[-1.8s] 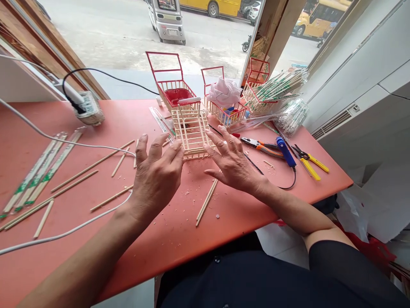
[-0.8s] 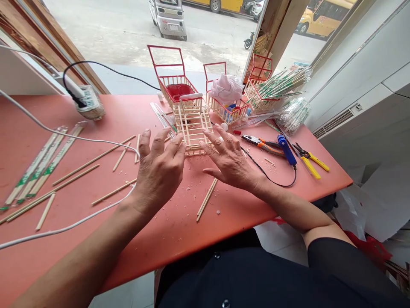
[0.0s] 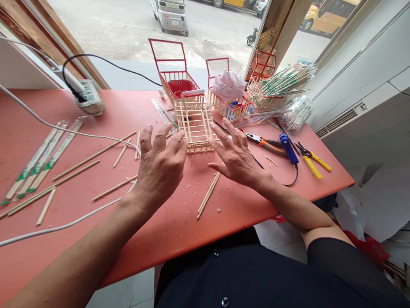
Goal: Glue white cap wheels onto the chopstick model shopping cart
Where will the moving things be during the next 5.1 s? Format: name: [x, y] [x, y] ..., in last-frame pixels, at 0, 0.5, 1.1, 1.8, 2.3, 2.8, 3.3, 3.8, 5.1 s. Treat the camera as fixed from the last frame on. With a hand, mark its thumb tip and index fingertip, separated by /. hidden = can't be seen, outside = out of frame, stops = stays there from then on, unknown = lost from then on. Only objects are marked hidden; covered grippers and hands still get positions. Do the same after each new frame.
left hand: [180, 155]/[195, 139] [179, 155]/[194, 141] [183, 156]/[198, 141] [170, 137]/[174, 126] [174, 143]/[177, 131] [178, 148]/[176, 132] [188, 156]/[181, 132] [190, 154]/[183, 134] [188, 154]/[183, 135]
right hand: [206, 163]/[205, 140] [208, 162]/[207, 142] [211, 161]/[208, 139] [223, 139]/[220, 119] [229, 136]/[225, 121] [223, 139]/[224, 139] [222, 144]/[223, 146] [222, 144]/[219, 135] [223, 143]/[220, 140]

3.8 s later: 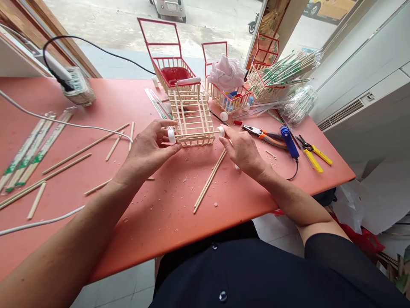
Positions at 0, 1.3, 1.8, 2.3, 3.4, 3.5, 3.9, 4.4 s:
left hand: [186, 147]/[178, 126] [184, 146]/[178, 127] [185, 137]/[180, 125] unknown
right hand: [220, 137]/[217, 128] [221, 136]/[219, 133] [222, 135]/[219, 133] [222, 135]/[220, 132] [216, 134]/[217, 126] [215, 135]/[215, 120] [216, 131]/[213, 131] [215, 130]/[210, 130]

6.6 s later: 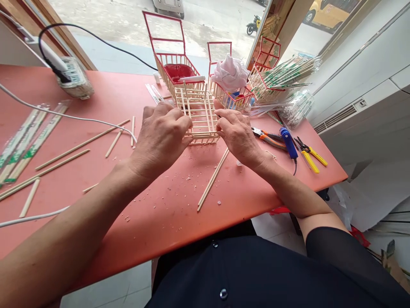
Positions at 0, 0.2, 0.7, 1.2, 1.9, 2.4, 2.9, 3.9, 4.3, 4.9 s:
left hand: [188, 132]/[187, 134] [188, 133]/[187, 133] [187, 133]/[189, 134] [187, 129]/[185, 137] [184, 124]/[183, 140] [183, 124]/[184, 140] [182, 127]/[182, 141] stops
right hand: [219, 126]/[211, 126] [220, 126]/[210, 125] [218, 126]/[209, 124] [215, 126]/[209, 125] [217, 126]/[208, 126] [217, 125]/[210, 128] [217, 124]/[212, 125] [218, 123]/[222, 134] [214, 125]/[217, 129] [208, 128]/[217, 131]

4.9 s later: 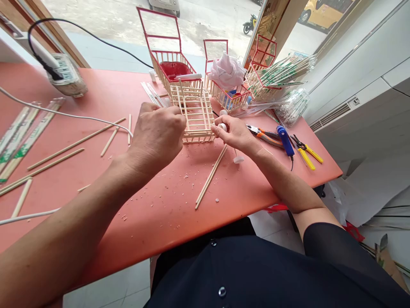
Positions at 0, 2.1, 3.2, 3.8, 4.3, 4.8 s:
left hand: [179, 126]/[180, 138] [168, 116]/[173, 122] [186, 148]/[203, 127] [185, 147]/[202, 129] [185, 147]/[201, 128] [183, 144]/[199, 120]
right hand: [205, 127]/[215, 129] [194, 154]/[186, 129] [202, 153]/[197, 128] [202, 152]/[201, 127] [204, 152]/[203, 125] [210, 143]/[212, 105]

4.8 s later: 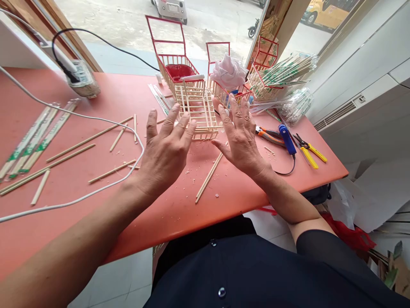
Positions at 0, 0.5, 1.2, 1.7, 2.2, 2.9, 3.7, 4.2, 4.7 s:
left hand: [185, 141]/[200, 118] [182, 142]/[200, 116] [181, 142]/[200, 118] [162, 112]/[164, 96] [148, 107]/[157, 101] [172, 121]/[173, 112] [177, 133]/[181, 122] [179, 134]/[181, 119] [169, 111]/[169, 112]
right hand: [212, 140]/[214, 104] [209, 149]/[204, 118] [208, 151]/[203, 124] [229, 116]/[229, 94] [238, 109]/[233, 99] [224, 130]/[218, 115] [219, 128]/[220, 124] [220, 128]/[218, 120] [220, 133]/[218, 115]

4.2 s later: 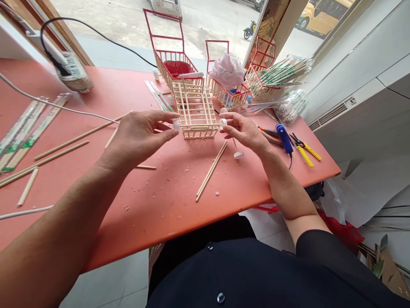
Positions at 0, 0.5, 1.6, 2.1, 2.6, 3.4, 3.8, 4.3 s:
left hand: [179, 132]/[181, 117] [168, 108]/[168, 109] [160, 104]/[171, 112] [145, 101]/[133, 113] [131, 95]/[100, 112] [70, 44]/[83, 97] [58, 63]/[75, 93] [23, 54]/[60, 83]
right hand: [220, 126]/[218, 118] [220, 131]/[217, 113] [205, 139]/[202, 134] [210, 137]/[207, 143] [208, 143]/[219, 152] [214, 145]/[221, 155] [222, 142]/[218, 152] [226, 138]/[219, 148]

